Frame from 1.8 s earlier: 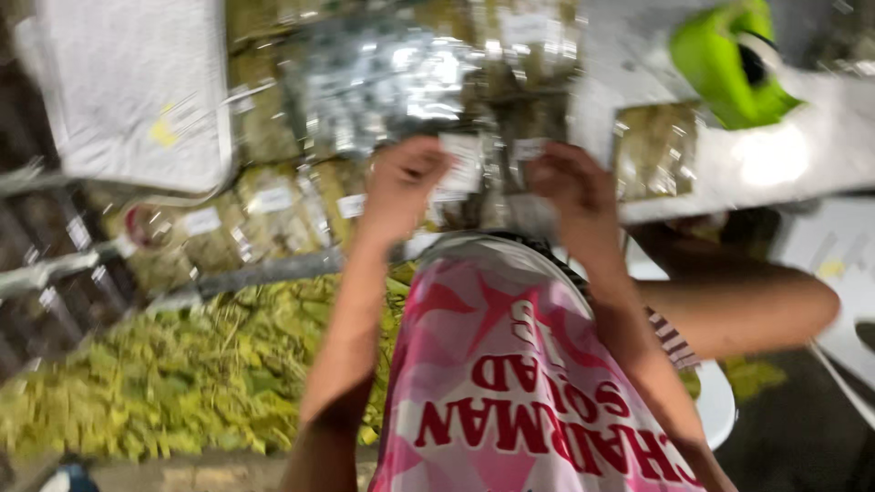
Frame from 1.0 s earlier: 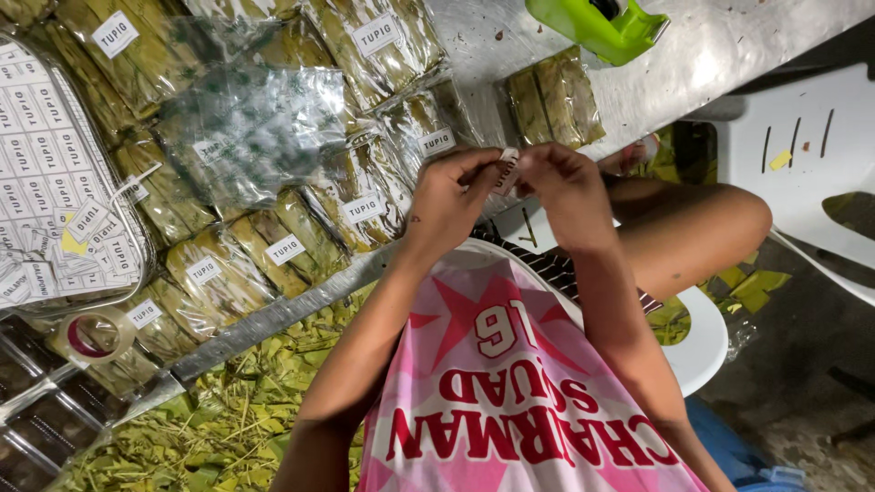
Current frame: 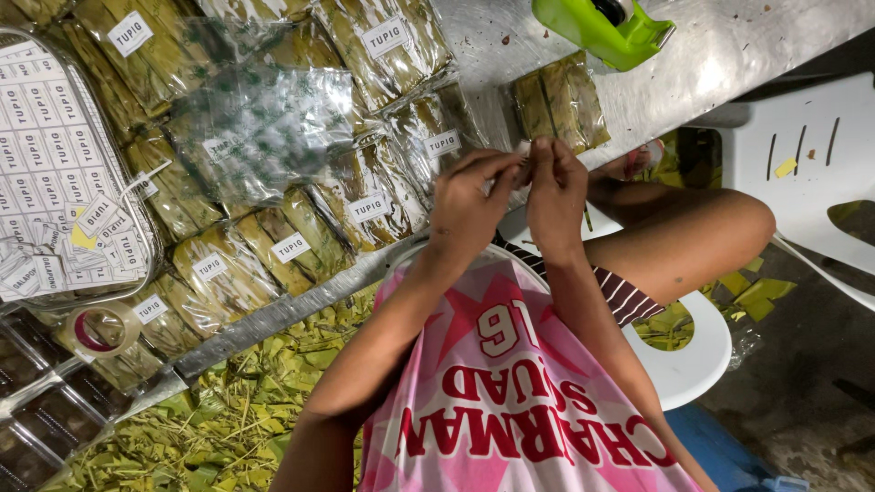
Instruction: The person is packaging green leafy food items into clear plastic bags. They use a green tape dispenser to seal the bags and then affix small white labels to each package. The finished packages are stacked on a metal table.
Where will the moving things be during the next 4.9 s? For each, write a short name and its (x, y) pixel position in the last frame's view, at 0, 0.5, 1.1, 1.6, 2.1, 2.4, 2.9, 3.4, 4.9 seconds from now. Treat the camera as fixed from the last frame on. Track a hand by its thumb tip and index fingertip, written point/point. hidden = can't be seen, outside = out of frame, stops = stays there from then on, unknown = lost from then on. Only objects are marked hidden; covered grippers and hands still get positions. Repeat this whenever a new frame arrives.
white TUPIG label: (524, 153) (535, 158) (548, 135) (553, 122) (559, 128) (573, 133) (570, 117) (570, 115) (447, 139)
bagged leaf-wrapped food package: (559, 105) (559, 105) (559, 105) (559, 105) (559, 105) (559, 105) (559, 105) (557, 99) (440, 133)
left hand: (513, 168)/(516, 154) (525, 162)/(523, 154) (530, 148)/(540, 144) (534, 132)/(544, 132) (537, 124)/(544, 124) (568, 138)/(559, 122) (552, 111)/(546, 116) (555, 112)/(543, 110) (445, 183)/(416, 115)
right hand: (541, 141)/(526, 162) (566, 137)/(547, 144) (765, 175)/(771, 167) (582, 149)/(595, 131) (576, 141)/(576, 135) (589, 132)/(584, 130) (584, 115)/(595, 98) (582, 110)/(603, 94) (464, 139)/(477, 126)

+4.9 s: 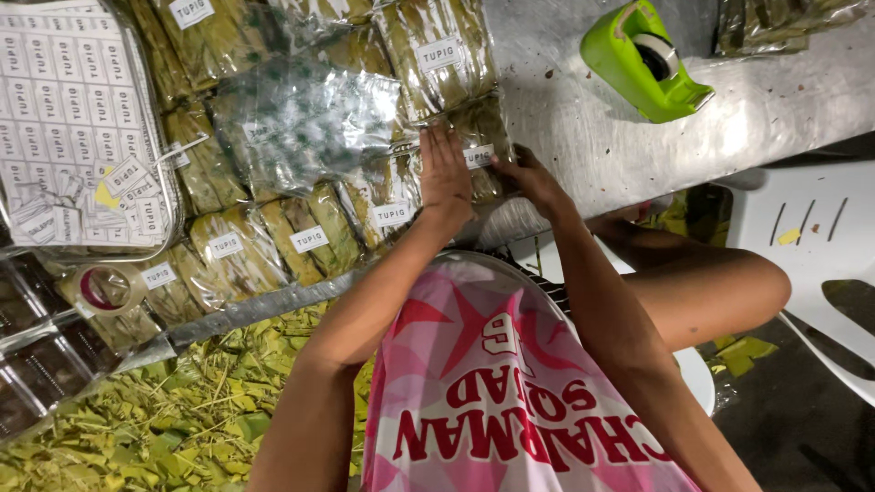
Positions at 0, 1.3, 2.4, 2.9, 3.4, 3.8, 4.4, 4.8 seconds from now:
stack of bagged leaf packages: (779, 23) (779, 23) (779, 23) (779, 23) (779, 23) (779, 23) outside outside
left hand: (469, 199)/(452, 130) (470, 182)/(449, 138) (463, 239)/(428, 185) (461, 232)/(428, 164) (437, 181)/(410, 144) (440, 176)/(409, 138) outside outside
right hand: (494, 160)/(507, 149) (537, 155)/(530, 152) (500, 150)/(527, 116) (479, 159)/(507, 110) (444, 176)/(438, 144) (473, 151)/(470, 114) outside outside

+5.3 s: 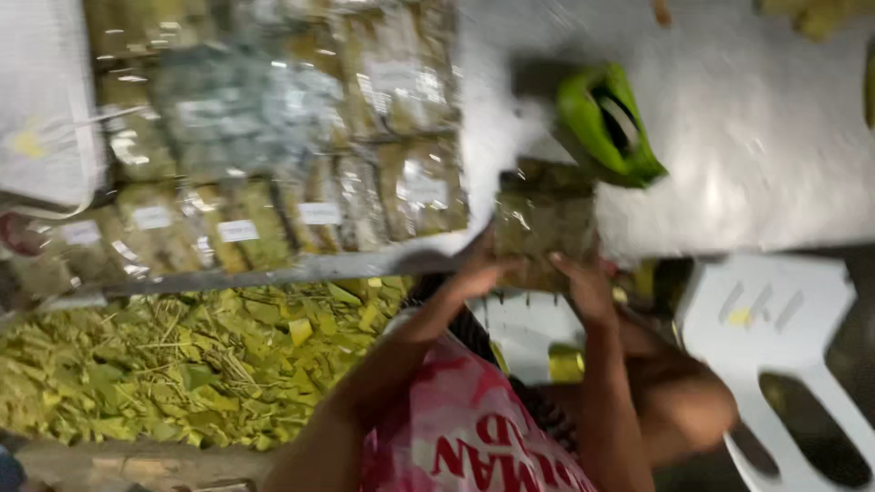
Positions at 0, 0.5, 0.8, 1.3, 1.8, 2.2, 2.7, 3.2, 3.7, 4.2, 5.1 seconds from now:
stack of bagged leaf packages: (544, 225) (525, 237) stops
bagged leaf-wrapped food package: (544, 230) (526, 235) stops
white TUPIG label: hidden hidden hidden (78, 167) (190, 184) (413, 288) (434, 299) (442, 296) (459, 291) (453, 292) (484, 291)
left hand: (530, 259)/(520, 206) (143, 185)/(145, 178) (97, 175)/(64, 167) (90, 181)/(57, 169) (180, 202)/(190, 197) (397, 305)/(402, 297) (419, 305)/(429, 290) (428, 317)/(434, 299) (431, 316)/(441, 306) (444, 310)/(445, 296) (457, 294)/(465, 293)
right hand: (561, 251)/(599, 219) (568, 248)/(638, 218) (624, 266)/(674, 250) (612, 302)/(642, 290) (483, 294)/(493, 276) (425, 293)/(430, 280) (471, 299)/(465, 293) (458, 294)/(454, 295) (483, 276)/(465, 289) (465, 305)/(464, 298) (502, 376)/(572, 357)

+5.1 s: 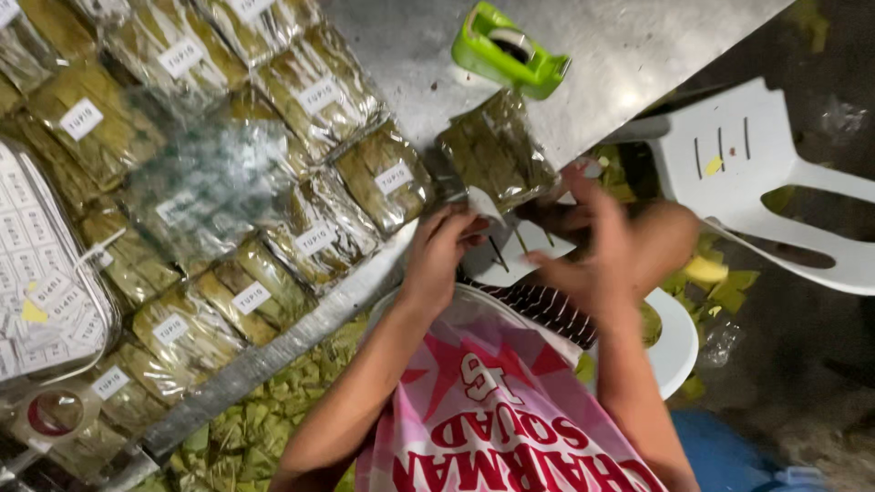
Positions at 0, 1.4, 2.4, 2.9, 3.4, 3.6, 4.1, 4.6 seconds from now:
white TUPIG label: (483, 205) (501, 151) (500, 159) (496, 162) (491, 164) (495, 162) (504, 156) (504, 156)
left hand: (462, 220)/(469, 219) (488, 159)/(476, 164) (509, 263)/(498, 276) (479, 309)/(473, 312) (489, 304)/(480, 306) (506, 284)/(497, 282) (517, 244)/(502, 235) (509, 256)/(489, 239)
right hand: (541, 265)/(583, 204) (505, 150)/(522, 166) (513, 161)/(535, 152) unknown

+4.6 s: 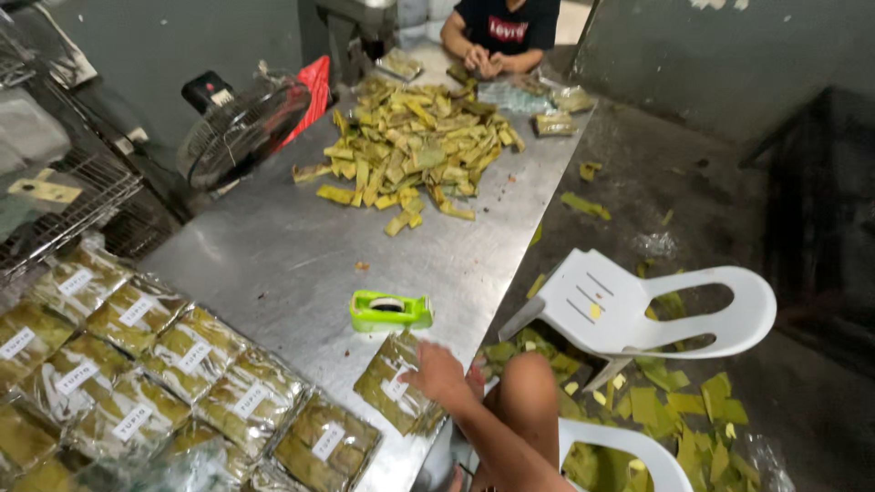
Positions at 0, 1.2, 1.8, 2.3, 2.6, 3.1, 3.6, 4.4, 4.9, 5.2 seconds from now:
bagged leaf-wrapped food package: (401, 383) (387, 371) (318, 447) (316, 448) (319, 443) (334, 432) (336, 424) (326, 445) stops
white TUPIG label: (398, 384) hidden (327, 441) stops
left hand: (457, 470)/(438, 464) (396, 400)/(372, 407) outside outside/(299, 439) outside/(309, 444) (355, 489)/(301, 443) (350, 411)/(309, 404) (280, 458)/(266, 450) outside unknown
right hand: (399, 380)/(421, 362) (400, 375)/(409, 358) (326, 423)/(334, 411) (322, 451)/(332, 399) (322, 452)/(335, 402) (376, 478)/(376, 457) outside outside outside outside

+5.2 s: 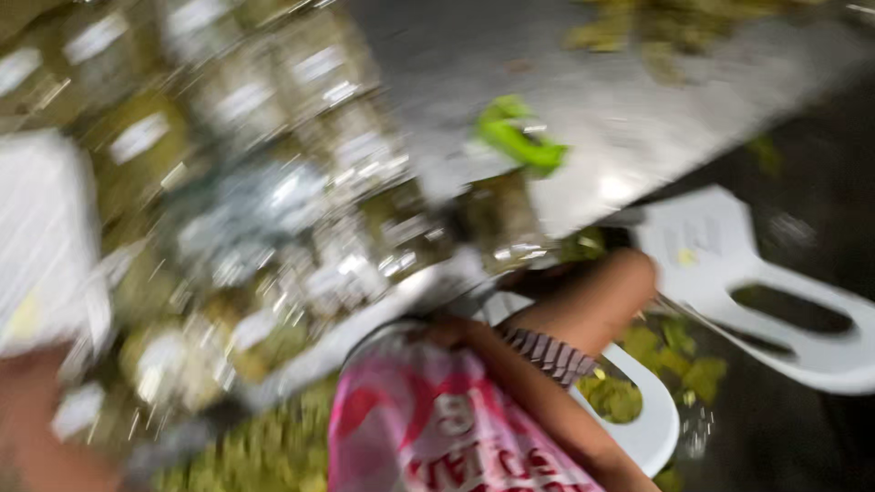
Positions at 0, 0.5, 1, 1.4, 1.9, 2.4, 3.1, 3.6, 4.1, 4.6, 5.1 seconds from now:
white TUPIG label: hidden (300, 271) (482, 264) (500, 282) (503, 263) (490, 268) (499, 261) (489, 254) (505, 259) (511, 261) (516, 264)
right hand: (411, 334)/(417, 326) (438, 294)/(434, 266) (505, 280)/(506, 269) (512, 271)/(506, 271) (515, 253)/(505, 268) (501, 249)/(492, 253) (512, 249)/(502, 260) (504, 253)/(495, 257) (514, 256)/(508, 257) (517, 259)/(509, 264) (541, 266)/(533, 271)

